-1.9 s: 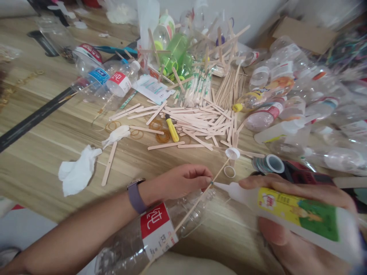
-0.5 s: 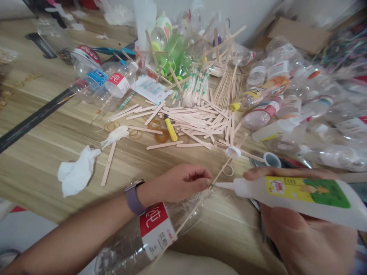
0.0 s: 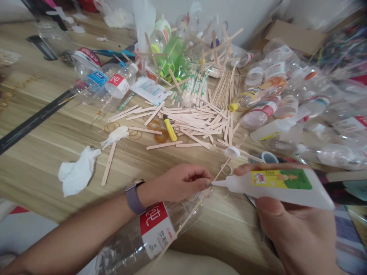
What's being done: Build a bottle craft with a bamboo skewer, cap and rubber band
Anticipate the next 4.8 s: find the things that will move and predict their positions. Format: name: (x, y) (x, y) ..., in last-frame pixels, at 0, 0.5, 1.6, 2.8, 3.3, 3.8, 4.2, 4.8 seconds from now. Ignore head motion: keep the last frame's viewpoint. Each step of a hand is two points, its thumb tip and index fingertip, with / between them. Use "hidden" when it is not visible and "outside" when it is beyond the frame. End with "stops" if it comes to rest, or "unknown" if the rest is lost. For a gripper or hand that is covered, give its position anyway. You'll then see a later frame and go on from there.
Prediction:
white glue bottle with yellow label: (278, 185) (276, 181) (274, 251) (287, 227) stops
clear plastic bottle with red and white label: (151, 231) (151, 232) (155, 238) (157, 241) (156, 239) (156, 238) (157, 239) (159, 243)
bamboo skewer with white cap and stick propeller: (212, 184) (211, 183) (210, 187) (206, 179) (205, 175) (205, 173) (205, 174) (206, 178)
left hand: (213, 183)/(209, 190) (212, 182)/(209, 189) (213, 183)/(208, 190) (211, 176)/(207, 182) (212, 176)/(209, 178) (211, 176)/(206, 177) (212, 176)/(206, 178) (216, 178)/(206, 181)
right hand: (255, 193)/(264, 171) (256, 192)/(262, 168) (277, 242)/(248, 213) (310, 262)/(324, 243) (218, 177)/(206, 169) (206, 181)/(197, 182) (206, 181)/(201, 184) (209, 184)/(204, 189)

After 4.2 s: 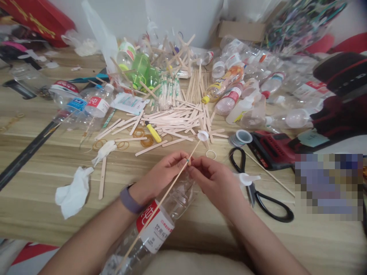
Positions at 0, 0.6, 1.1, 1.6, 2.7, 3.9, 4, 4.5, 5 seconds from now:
clear plastic bottle with red and white label: (153, 228) (153, 228) (153, 229) (149, 229) (150, 241) (151, 237) (151, 237) (151, 246) (150, 240)
bamboo skewer with white cap and stick propeller: (188, 162) (187, 164) (191, 165) (193, 165) (202, 180) (201, 172) (201, 171) (231, 153) (226, 145)
left hand: (192, 161)/(190, 166) (192, 161)/(188, 167) (195, 162)/(192, 171) (196, 163)/(192, 172) (199, 185)/(194, 189) (196, 177)/(192, 183) (197, 178)/(192, 183) (191, 180)/(194, 184) (195, 178)/(189, 183)
right hand: (190, 168)/(187, 172) (191, 169)/(188, 174) (196, 172)/(189, 172) (209, 173)/(206, 183) (205, 166)/(209, 175) (206, 187)/(199, 186) (208, 187)/(199, 186) (209, 168)/(202, 180) (201, 169)/(197, 177)

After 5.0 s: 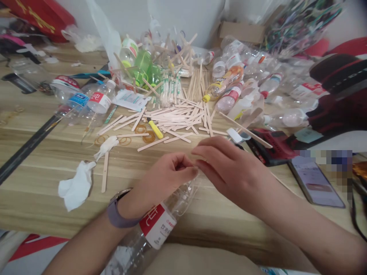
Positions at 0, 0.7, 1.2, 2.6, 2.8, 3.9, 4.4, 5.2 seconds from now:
bamboo skewer with white cap and stick propeller: (229, 138) (207, 170) (207, 169) (204, 165) (205, 165) (205, 167) (212, 174) (208, 167)
left hand: (198, 170)/(193, 175) (204, 177)/(201, 180) (204, 175)/(197, 182) (202, 170)/(197, 176) (202, 170)/(196, 176) (203, 173)/(194, 177) (209, 181)/(207, 183) (206, 171)/(198, 179)
right hand: (204, 161)/(200, 169) (198, 166)/(186, 164) (202, 167)/(198, 169) (207, 173)/(203, 177) (208, 175)/(203, 178) (219, 168)/(213, 168) (203, 170)/(191, 171) (206, 171)/(206, 184)

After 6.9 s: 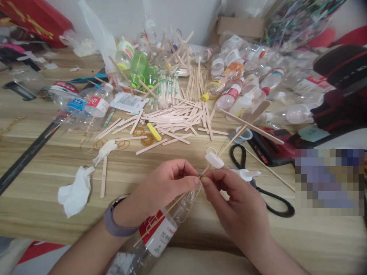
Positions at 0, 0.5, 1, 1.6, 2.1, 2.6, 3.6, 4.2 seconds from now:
bamboo skewer with white cap and stick propeller: (204, 172) (204, 170) (203, 170) (204, 170) (202, 170) (204, 171) (189, 162) (193, 160)
thin rubber band chain: (194, 200) (191, 201) (188, 205) (189, 204) (188, 206) (190, 205) (190, 201) (194, 206)
left hand: (201, 180)/(196, 183) (201, 179)/(196, 183) (201, 176)/(197, 179) (208, 178)/(201, 176) (206, 176)/(199, 178) (210, 178)/(201, 178) (200, 168)/(199, 166) (202, 172)/(193, 171)
right hand: (205, 178)/(205, 188) (202, 174)/(206, 188) (202, 172)/(203, 185) (204, 173)/(202, 182) (203, 171)/(202, 180) (204, 174)/(206, 179) (195, 169)/(194, 167) (195, 141)/(198, 130)

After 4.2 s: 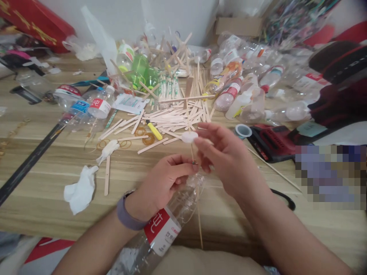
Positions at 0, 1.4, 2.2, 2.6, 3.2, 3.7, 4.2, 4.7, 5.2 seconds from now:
clear plastic bottle with red and white label: (161, 232) (158, 231) (160, 230) (161, 231) (161, 230) (161, 227) (164, 224) (168, 211) (168, 211)
thin rubber band chain: (194, 200) (189, 201) (190, 200) (194, 200) (194, 196) (194, 194) (193, 196) (194, 191) (193, 192)
left hand: (202, 168)/(193, 167) (191, 158)/(187, 163) (196, 158)/(191, 166) (195, 155)/(191, 162) (193, 154)/(187, 160) (192, 155)/(186, 161) (193, 155)/(186, 162) (198, 155)/(193, 162) (195, 156)/(193, 160)
right hand: (195, 138)/(197, 127) (191, 163)/(190, 173) (193, 164)/(192, 177) (199, 159)/(198, 173) (199, 162)/(197, 169) (200, 163)/(193, 162) (192, 167)/(192, 175) (197, 167)/(204, 186) (197, 167)/(206, 188)

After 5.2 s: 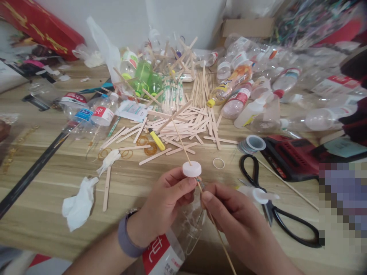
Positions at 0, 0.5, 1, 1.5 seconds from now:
clear plastic bottle with red and white label: (166, 251) (168, 253) (167, 260) (166, 262)
bamboo skewer with white cap and stick propeller: (196, 180) (193, 181) (192, 184) (189, 185)
thin rubber band chain: (197, 225) (198, 230) (195, 239) (194, 240)
left hand: (200, 179)/(197, 180) (198, 179)/(193, 183) (195, 180)/(191, 185) (192, 180)/(188, 186)
right hand: (202, 191)/(213, 217) (195, 191)/(205, 216) (190, 192)/(202, 221) (192, 191)/(190, 199)

